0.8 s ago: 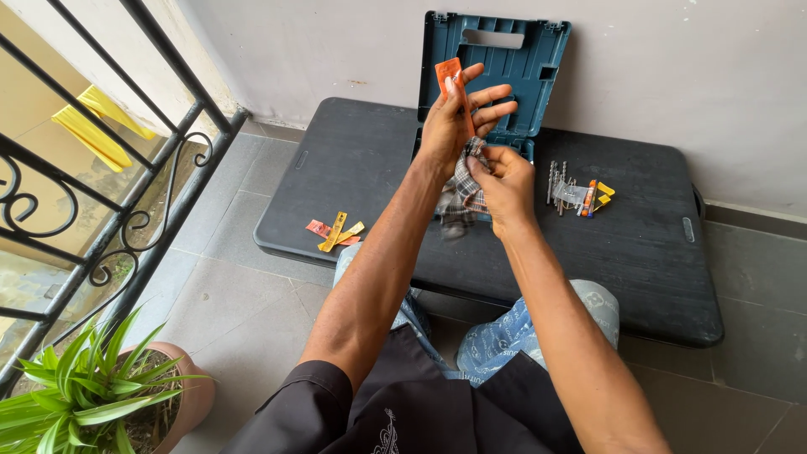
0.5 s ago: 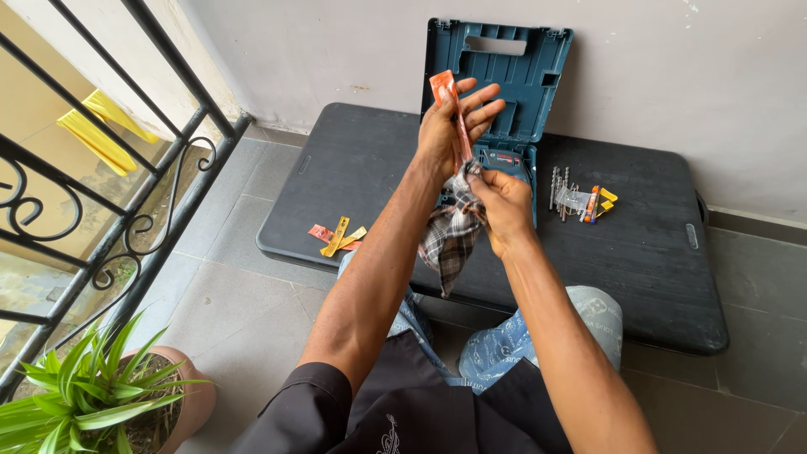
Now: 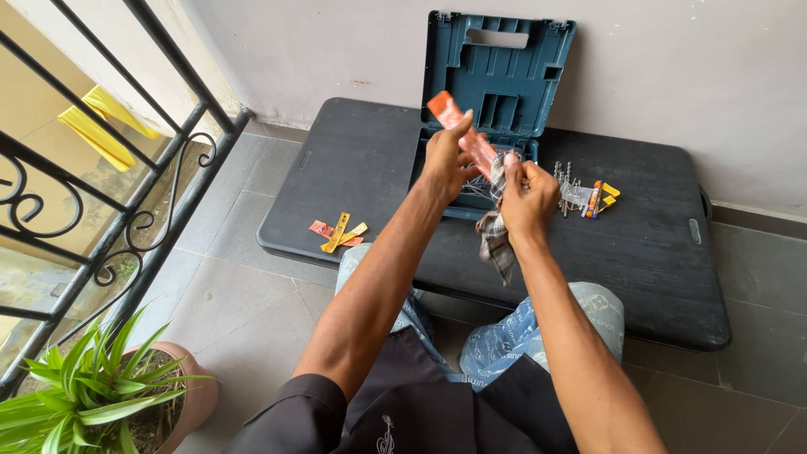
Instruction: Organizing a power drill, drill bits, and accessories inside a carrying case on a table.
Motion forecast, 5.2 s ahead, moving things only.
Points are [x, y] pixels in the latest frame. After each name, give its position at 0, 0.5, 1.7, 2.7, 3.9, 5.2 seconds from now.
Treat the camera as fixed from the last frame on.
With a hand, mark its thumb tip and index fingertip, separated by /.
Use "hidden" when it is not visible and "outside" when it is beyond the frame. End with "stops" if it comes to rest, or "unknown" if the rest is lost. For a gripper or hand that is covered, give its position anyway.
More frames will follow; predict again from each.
long orange plastic sleeve: [469, 140] [433, 153] [444, 119] [462, 176] [426, 150] [434, 176]
plaid cloth: [496, 227] [486, 212] [446, 148] [486, 158] [471, 225] [440, 221]
left hand: [466, 113]/[466, 120] [417, 101]/[420, 95] [430, 109]/[464, 96] [467, 146]/[481, 131] [441, 125]/[443, 112] [430, 181]/[432, 170]
right hand: [505, 157]/[502, 181] [503, 170]/[491, 173] [462, 149]/[451, 126] [481, 128]/[490, 113] [453, 174]/[448, 173] [443, 190]/[440, 187]

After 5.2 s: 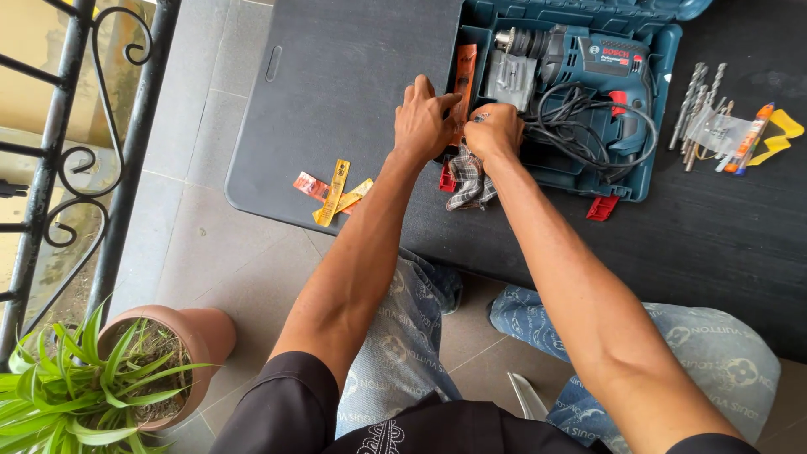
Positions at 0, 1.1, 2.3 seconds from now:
plaid cloth: [469, 178] [437, 162] [369, 234]
left hand: [455, 118]/[459, 97] [420, 104]/[410, 79] [332, 240]/[309, 233]
right hand: [475, 130]/[471, 121] [419, 122]/[429, 110] [344, 212]/[354, 189]

